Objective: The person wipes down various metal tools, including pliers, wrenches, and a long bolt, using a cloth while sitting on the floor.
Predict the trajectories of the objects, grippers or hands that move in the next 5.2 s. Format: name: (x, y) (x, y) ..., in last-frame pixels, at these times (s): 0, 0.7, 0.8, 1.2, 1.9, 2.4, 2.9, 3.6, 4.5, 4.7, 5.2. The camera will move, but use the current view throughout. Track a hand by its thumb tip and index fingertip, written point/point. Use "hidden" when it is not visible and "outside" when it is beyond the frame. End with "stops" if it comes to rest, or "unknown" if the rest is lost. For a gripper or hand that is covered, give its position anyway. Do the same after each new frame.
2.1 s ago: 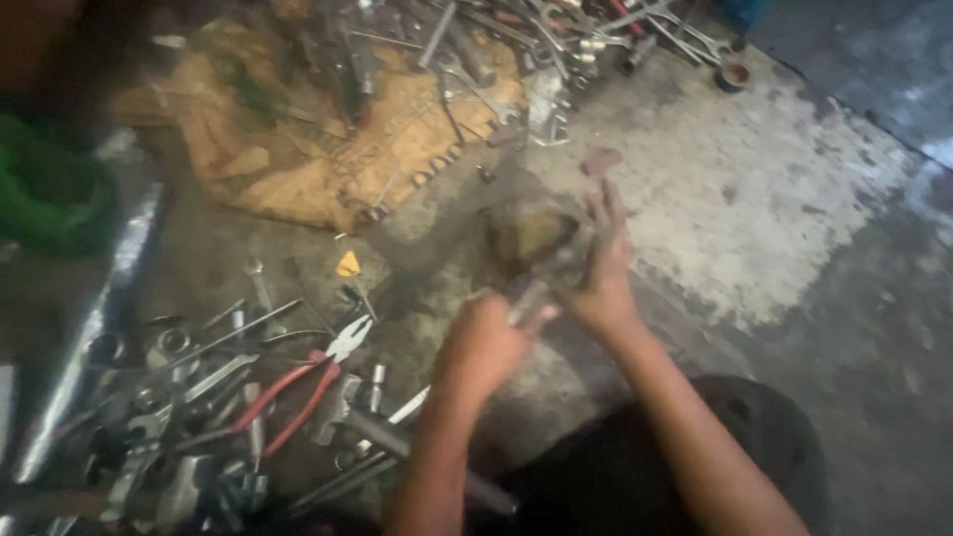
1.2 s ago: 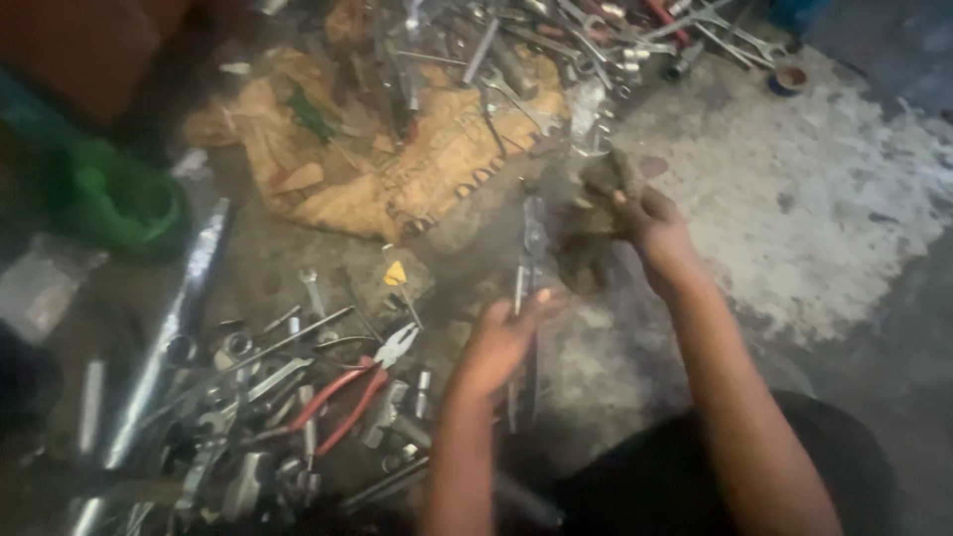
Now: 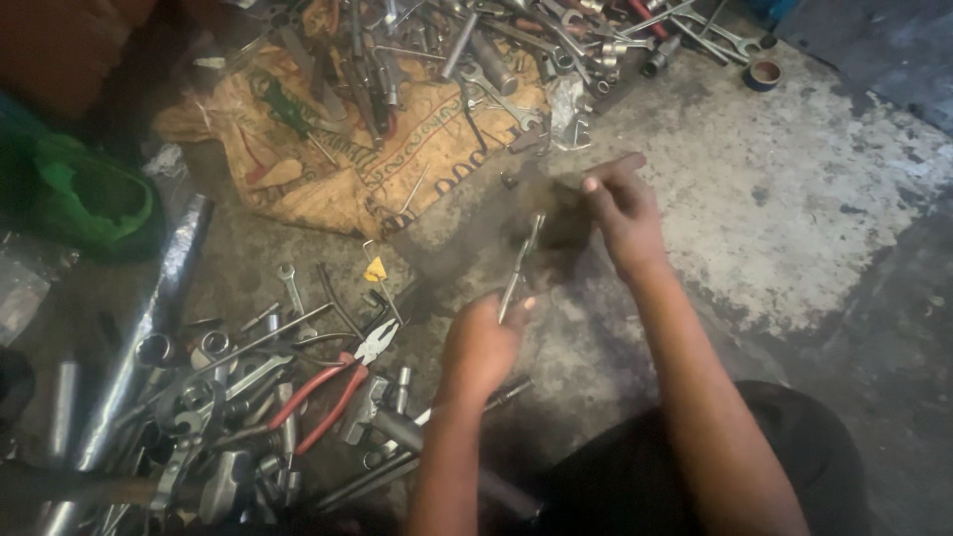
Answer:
dirty olive-brown cloth: (566, 223) (555, 260) (553, 265) (553, 267) (564, 250) (567, 242) (558, 263) (557, 258) (559, 261) (561, 255) (572, 236)
left hand: (532, 299)/(516, 308) (532, 299)/(519, 306) (530, 299)/(514, 311) (525, 300)/(513, 298) (520, 294)/(512, 297) (531, 291)/(536, 298) (537, 301)/(527, 320) (540, 299)/(543, 316) (535, 296)/(531, 308) stops
right hand: (585, 183)/(583, 186) (551, 210)/(544, 190) (541, 216)/(535, 195) (556, 216)/(533, 187) (546, 208)/(548, 191) (576, 187)/(578, 173) (552, 225)/(529, 208) (549, 211)/(553, 188) (557, 208)/(556, 191) (568, 204)/(569, 185) (588, 185)/(596, 173)

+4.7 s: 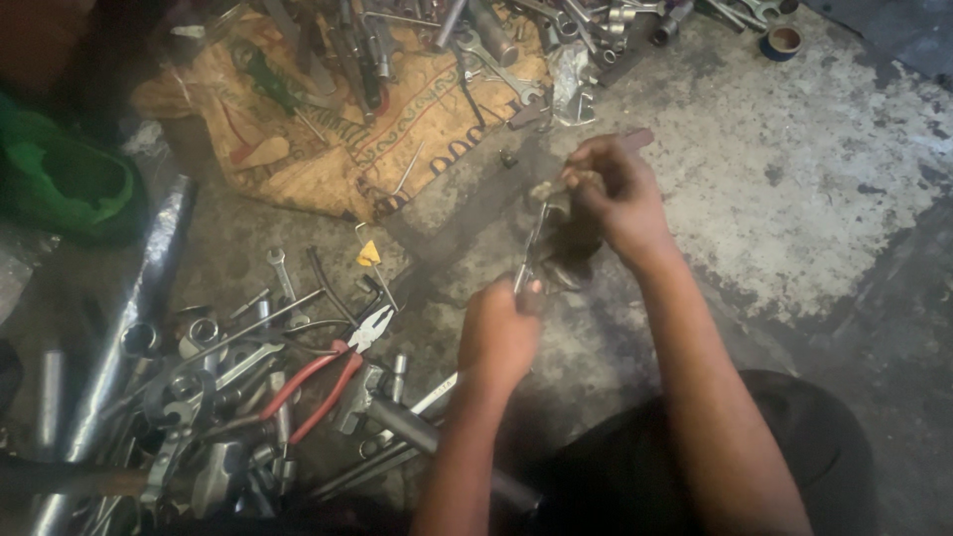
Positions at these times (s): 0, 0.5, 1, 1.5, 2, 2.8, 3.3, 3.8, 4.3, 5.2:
dirty olive-brown cloth: (566, 235) (578, 215) (573, 231) (565, 241) (563, 240) (582, 249) stops
large silver pliers: (526, 268) (524, 269) (523, 273) (522, 274) (514, 272) (451, 255) (585, 320) (652, 462) outside (759, 363)
left hand: (536, 280)/(532, 294) (535, 284)/(528, 297) (543, 294)/(543, 306) (539, 286)/(541, 302) (530, 284)/(525, 295) (464, 257)/(495, 257) (584, 322)/(576, 294) (483, 440)/(515, 411) outside (446, 306)/(451, 305)
right hand: (576, 182)/(576, 161) (597, 161)/(606, 148) (582, 174)/(585, 158) (550, 204)/(541, 195) (552, 196)/(547, 188) (508, 316)/(501, 270) (565, 377)/(593, 330) (641, 522)/(616, 462) outside (719, 416)/(737, 378)

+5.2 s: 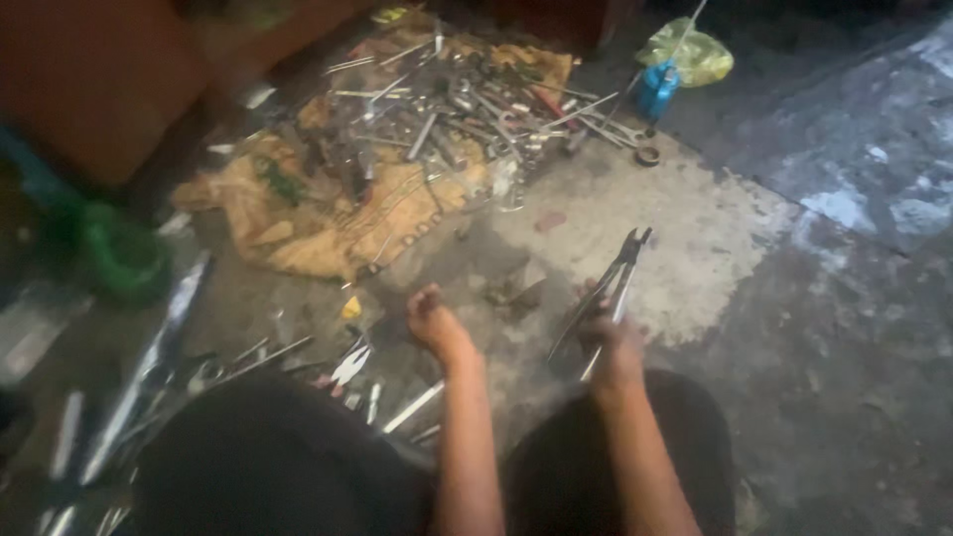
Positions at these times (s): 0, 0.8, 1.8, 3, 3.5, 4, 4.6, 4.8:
large silver pliers: (610, 290) (597, 292) (538, 289) (505, 296) (499, 296) stops
left hand: (434, 286)/(436, 294) (456, 235)/(443, 228) (472, 237)/(472, 229) (462, 253)/(446, 223) (457, 250)/(437, 229) stops
right hand: (595, 325)/(602, 303) (584, 316)/(580, 296) (537, 326)/(541, 327) (518, 342)/(511, 321) (512, 340)/(509, 323) (514, 337)/(506, 327) (509, 335)/(516, 330) (507, 331)/(525, 329)

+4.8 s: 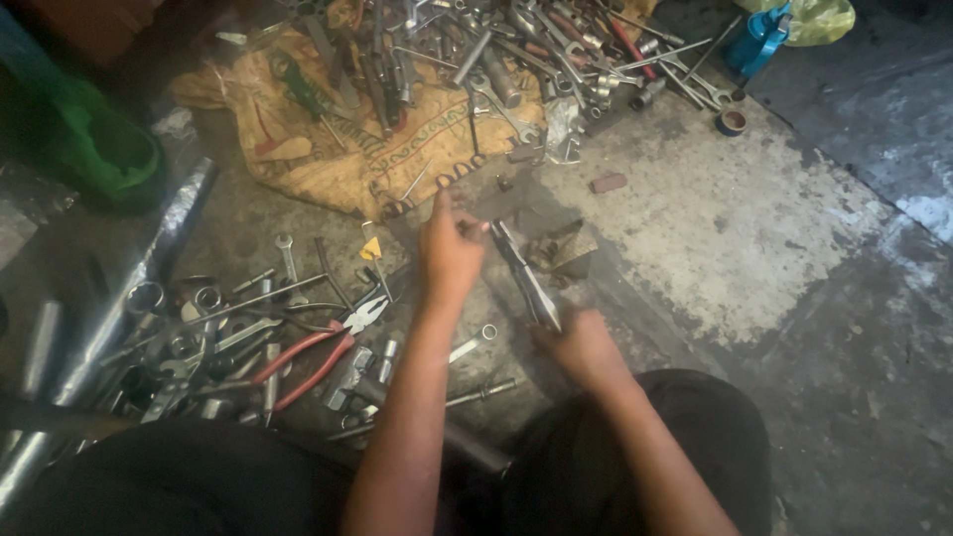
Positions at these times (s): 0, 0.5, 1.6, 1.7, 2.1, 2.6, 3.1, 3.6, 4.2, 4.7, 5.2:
large silver pliers: (526, 278) (524, 278) (522, 273) (522, 273) (522, 274) (537, 257) (550, 258) (544, 260) (521, 313) (519, 307) (530, 281)
left hand: (481, 223)/(462, 194) (479, 222)/(460, 194) (483, 220)/(459, 193) (482, 220)/(459, 193) (481, 221)/(470, 191) (549, 260)/(548, 267) (537, 234)/(536, 244) (509, 222)/(520, 226) (473, 238)/(475, 254) (496, 277)/(486, 276) (454, 207)/(461, 222)
right hand: (534, 329)/(553, 327) (534, 327)/(555, 321) (532, 321)/(556, 310) (531, 323)/(557, 307) (531, 324)/(560, 297) (543, 312)/(551, 304) (545, 306)/(563, 313) (538, 304)/(553, 302) (519, 332)/(530, 311) (530, 325)/(544, 311) (549, 316)/(561, 285)

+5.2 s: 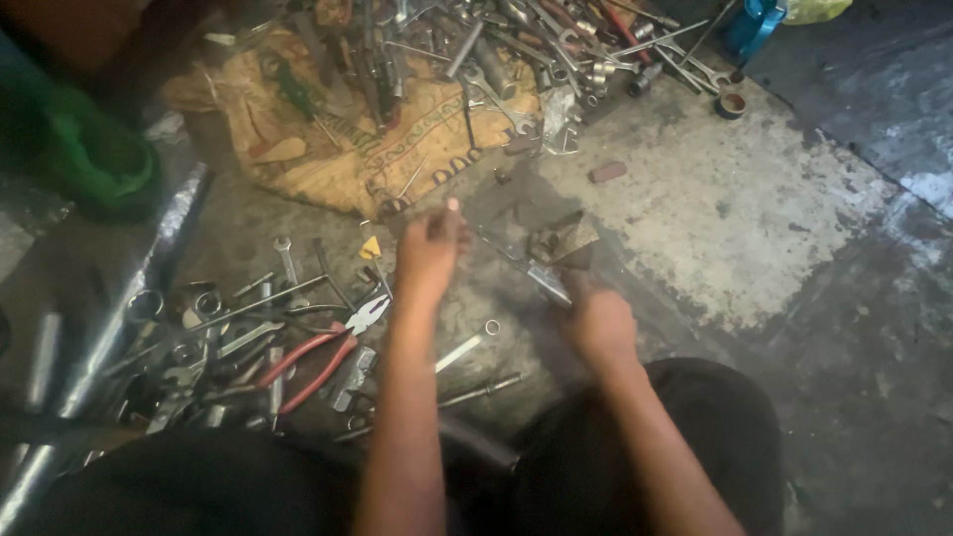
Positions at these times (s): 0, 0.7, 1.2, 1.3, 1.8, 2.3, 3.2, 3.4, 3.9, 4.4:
dirty olive-brown cloth: (563, 241) (563, 241) (563, 241) (563, 241) (563, 241) (563, 241) (563, 241) (563, 241) (570, 254) (563, 210)
large silver pliers: (533, 272) (517, 281) (521, 286) (510, 275) (558, 254) (583, 238) (537, 264) (522, 283) (493, 252) (454, 199)
left hand: (454, 201)/(462, 216) (469, 242)/(448, 254) (463, 234)/(446, 235) (441, 229)/(435, 237) (441, 218)/(441, 235) (458, 246)/(451, 246) (551, 263)/(541, 281) (524, 255)/(515, 265) (489, 257)/(482, 245) (465, 217)/(449, 191)
right hand: (553, 307)/(565, 276) (552, 311)/(557, 286) (552, 312)/(550, 278) (554, 310)/(552, 275) (556, 291)/(571, 283) (566, 278)/(566, 290) (541, 297)/(538, 309) (543, 290)/(536, 297) (571, 265)/(582, 236) (585, 211)/(597, 207)

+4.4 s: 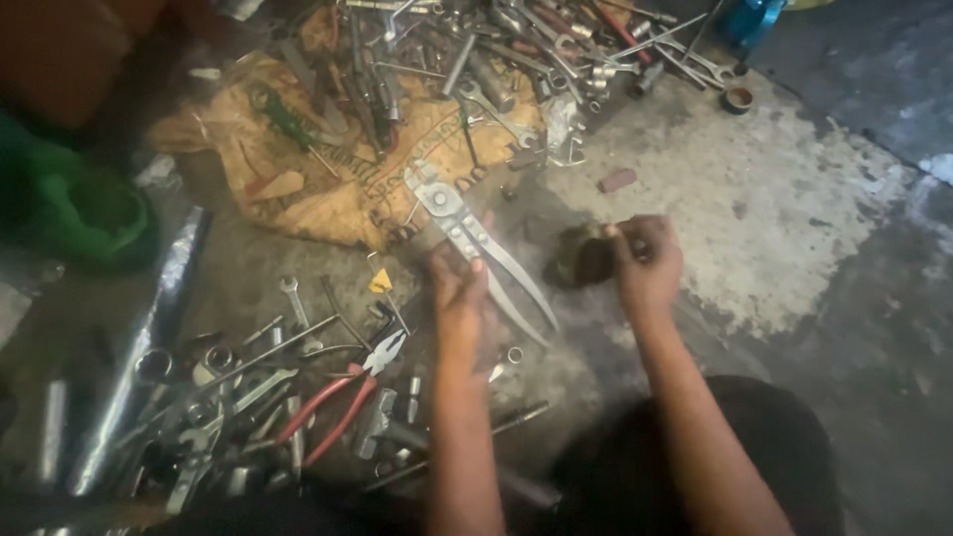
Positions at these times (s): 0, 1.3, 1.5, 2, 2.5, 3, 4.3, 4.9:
dirty olive-brown cloth: (593, 253) (546, 304) (538, 304) (557, 332) (620, 210) (587, 248) (508, 276) (558, 259)
large silver pliers: (469, 241) (511, 253) (497, 263) (447, 260) (434, 259) (460, 277) (453, 271) (378, 277)
left hand: (483, 261)/(462, 231) (506, 268)/(477, 246) (495, 272)/(452, 247) (452, 272)/(386, 243) (443, 269)/(378, 244) (454, 275)/(405, 247) (439, 264)/(431, 239) (359, 267)/(340, 247)
right hand: (607, 234)/(618, 228) (531, 301)/(517, 292) (524, 309)/(517, 281) (539, 334)/(522, 323) (654, 214)/(632, 196) (604, 234)/(616, 219) (496, 308)/(507, 281) (609, 237)/(603, 231)

